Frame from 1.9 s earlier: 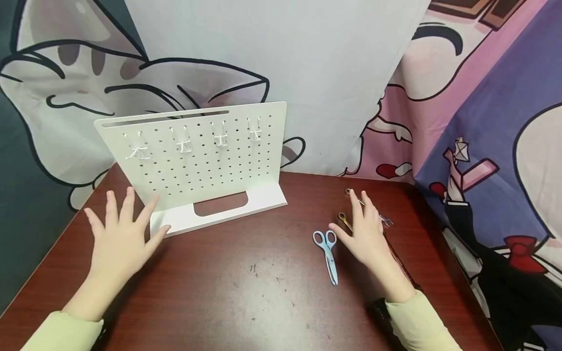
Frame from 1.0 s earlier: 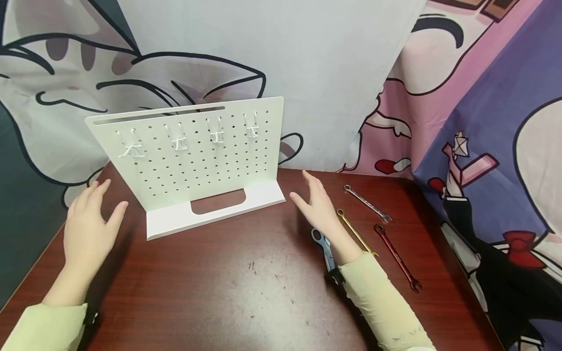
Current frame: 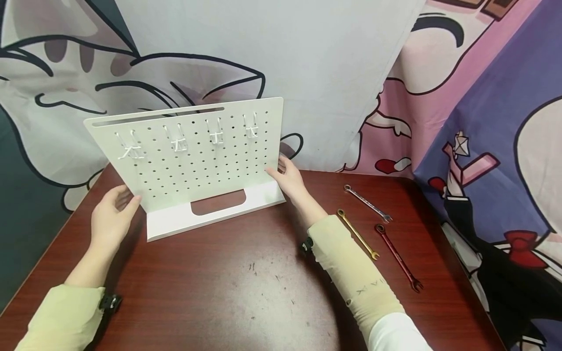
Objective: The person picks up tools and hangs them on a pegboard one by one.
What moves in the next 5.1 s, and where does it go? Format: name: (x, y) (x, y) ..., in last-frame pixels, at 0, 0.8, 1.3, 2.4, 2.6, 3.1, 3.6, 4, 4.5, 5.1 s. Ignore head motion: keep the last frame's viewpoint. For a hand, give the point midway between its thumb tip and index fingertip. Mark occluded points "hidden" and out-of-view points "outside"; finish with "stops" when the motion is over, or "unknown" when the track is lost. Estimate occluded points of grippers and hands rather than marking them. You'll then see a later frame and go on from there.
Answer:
white pegboard stand: (200, 162) (200, 162) (214, 161) (265, 158) (267, 159) stops
left hand: (128, 191) (134, 187) (148, 183) (201, 169) (204, 168) (208, 167) (193, 156) (176, 118) (213, 104) (223, 110)
right hand: (271, 161) (271, 157) (283, 159) (327, 168) (330, 170) (336, 173) stops

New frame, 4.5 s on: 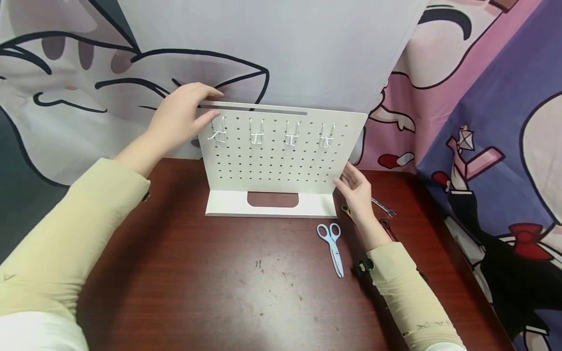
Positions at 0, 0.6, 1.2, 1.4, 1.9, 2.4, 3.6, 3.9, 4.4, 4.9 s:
right hand: (340, 170) (340, 170) (350, 173) (358, 175) (366, 184) (367, 191) (365, 195) (365, 195) (367, 195) (371, 190)

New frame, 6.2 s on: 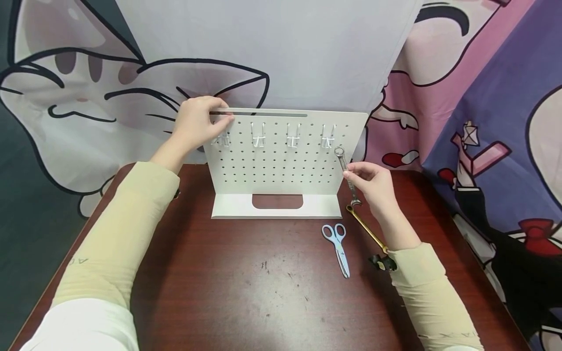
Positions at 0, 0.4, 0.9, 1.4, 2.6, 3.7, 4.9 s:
silver wrench: (348, 176) (335, 175) (330, 173) (324, 167) (321, 162) stops
right hand: (344, 171) (334, 168) (328, 164) (325, 160) (339, 172) (358, 211) (360, 220)

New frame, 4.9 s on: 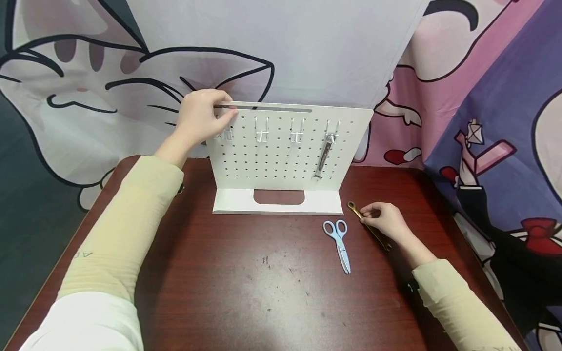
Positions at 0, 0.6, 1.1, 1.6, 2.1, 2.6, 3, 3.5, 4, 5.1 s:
gold wrench: (369, 225) (369, 226) (368, 227) (368, 227) (367, 227) (364, 218) (350, 210) (326, 200) (309, 185) (297, 168)
right hand: (361, 217) (361, 217) (362, 218) (362, 219) (360, 218) (359, 209) (345, 201) (321, 188) (306, 176) (295, 157)

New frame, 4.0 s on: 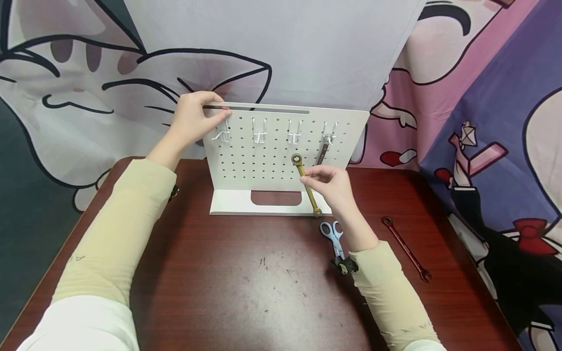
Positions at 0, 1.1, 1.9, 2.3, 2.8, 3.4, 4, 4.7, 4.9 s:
gold wrench: (306, 185) (294, 169) (293, 162) (292, 160) stops
right hand: (303, 177) (292, 158) (291, 153) (292, 153) (297, 163) (315, 189) (330, 216) (343, 238) (342, 242)

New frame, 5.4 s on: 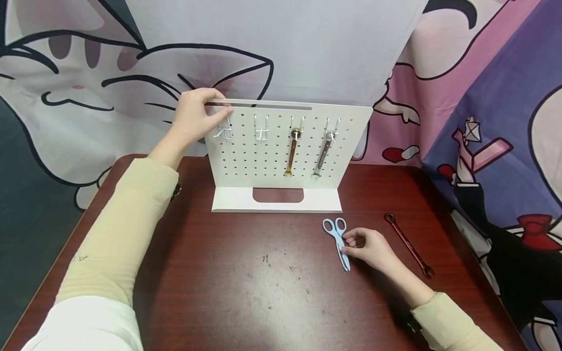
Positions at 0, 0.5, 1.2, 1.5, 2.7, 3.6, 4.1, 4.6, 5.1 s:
light blue scissors: (339, 241) (339, 240) (340, 238) (338, 236) (333, 229) (312, 205) (295, 187) (284, 167) (275, 156)
right hand: (343, 247) (341, 249) (344, 247) (344, 248) (341, 238) (316, 216) (297, 197) (283, 176) (274, 166)

